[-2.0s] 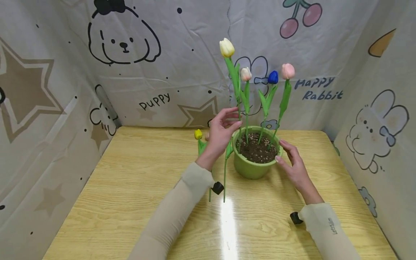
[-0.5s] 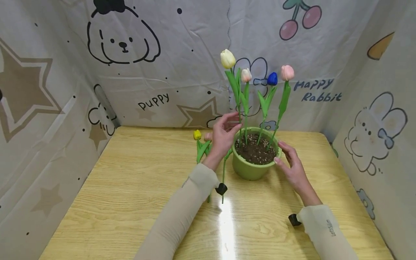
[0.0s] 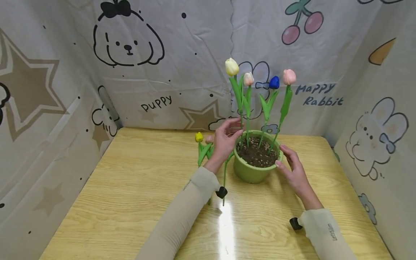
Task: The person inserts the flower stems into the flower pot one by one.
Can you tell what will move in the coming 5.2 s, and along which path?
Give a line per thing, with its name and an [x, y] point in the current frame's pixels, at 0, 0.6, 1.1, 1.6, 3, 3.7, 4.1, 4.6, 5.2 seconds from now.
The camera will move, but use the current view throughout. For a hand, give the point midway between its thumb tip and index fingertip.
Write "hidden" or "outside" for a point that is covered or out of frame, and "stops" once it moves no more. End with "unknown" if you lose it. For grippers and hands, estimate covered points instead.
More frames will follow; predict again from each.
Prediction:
cream white tulip: [240, 102] [241, 104] [245, 107] [245, 107] [241, 107] [243, 108] stops
left hand: [241, 125] [242, 127] [243, 131] [243, 131] [242, 130] [244, 132] stops

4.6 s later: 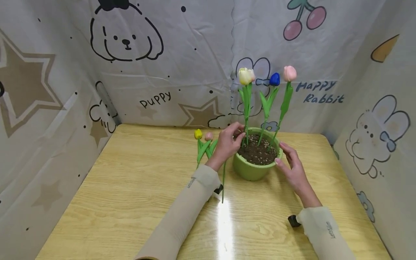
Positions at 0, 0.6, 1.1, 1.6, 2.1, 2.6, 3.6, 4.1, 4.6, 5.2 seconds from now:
left hand: [245, 132] [244, 131] [243, 128] [242, 127] [233, 124] [215, 128] [190, 164] [198, 168] [199, 172] [198, 172]

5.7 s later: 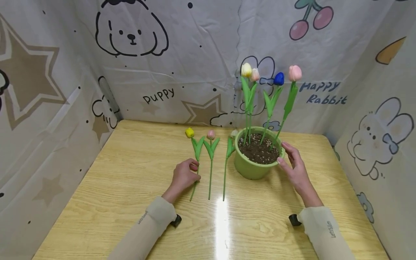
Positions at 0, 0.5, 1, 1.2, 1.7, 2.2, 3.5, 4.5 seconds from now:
yellow tulip: [198, 157] [201, 157] [197, 157] [195, 157] [196, 156] [197, 153] [208, 139] [229, 121]
left hand: [199, 170] [200, 170] [197, 167] [196, 166] [196, 166] [196, 164] [202, 153] [220, 138]

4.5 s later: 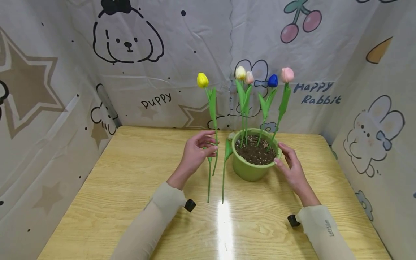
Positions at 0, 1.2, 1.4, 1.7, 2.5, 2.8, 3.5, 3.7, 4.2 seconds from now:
yellow tulip: [214, 120] [245, 97] [248, 99] [252, 100] [258, 102] [259, 102] [260, 103] stops
left hand: [217, 140] [249, 120] [252, 120] [254, 120] [258, 122] stops

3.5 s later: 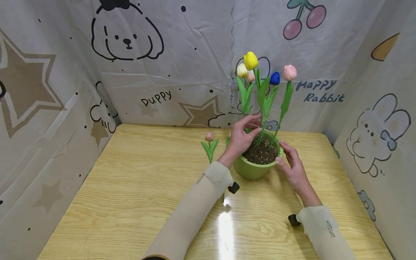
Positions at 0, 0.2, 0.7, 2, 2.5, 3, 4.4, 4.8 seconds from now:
yellow tulip: [261, 102] [261, 102] [261, 104] [262, 106] [262, 108] [264, 108] [267, 110] [267, 110]
left hand: [260, 123] [260, 123] [260, 124] [260, 128] [259, 130] [259, 132] [257, 136] [258, 136]

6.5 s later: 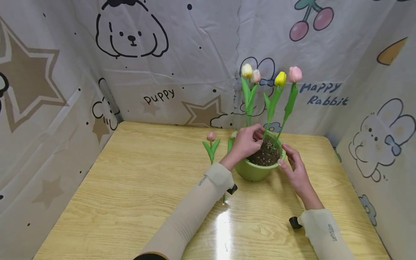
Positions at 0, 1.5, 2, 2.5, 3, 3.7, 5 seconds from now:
left hand: [261, 136] [213, 152] [207, 165] [212, 166] [215, 169] [213, 168] [212, 162]

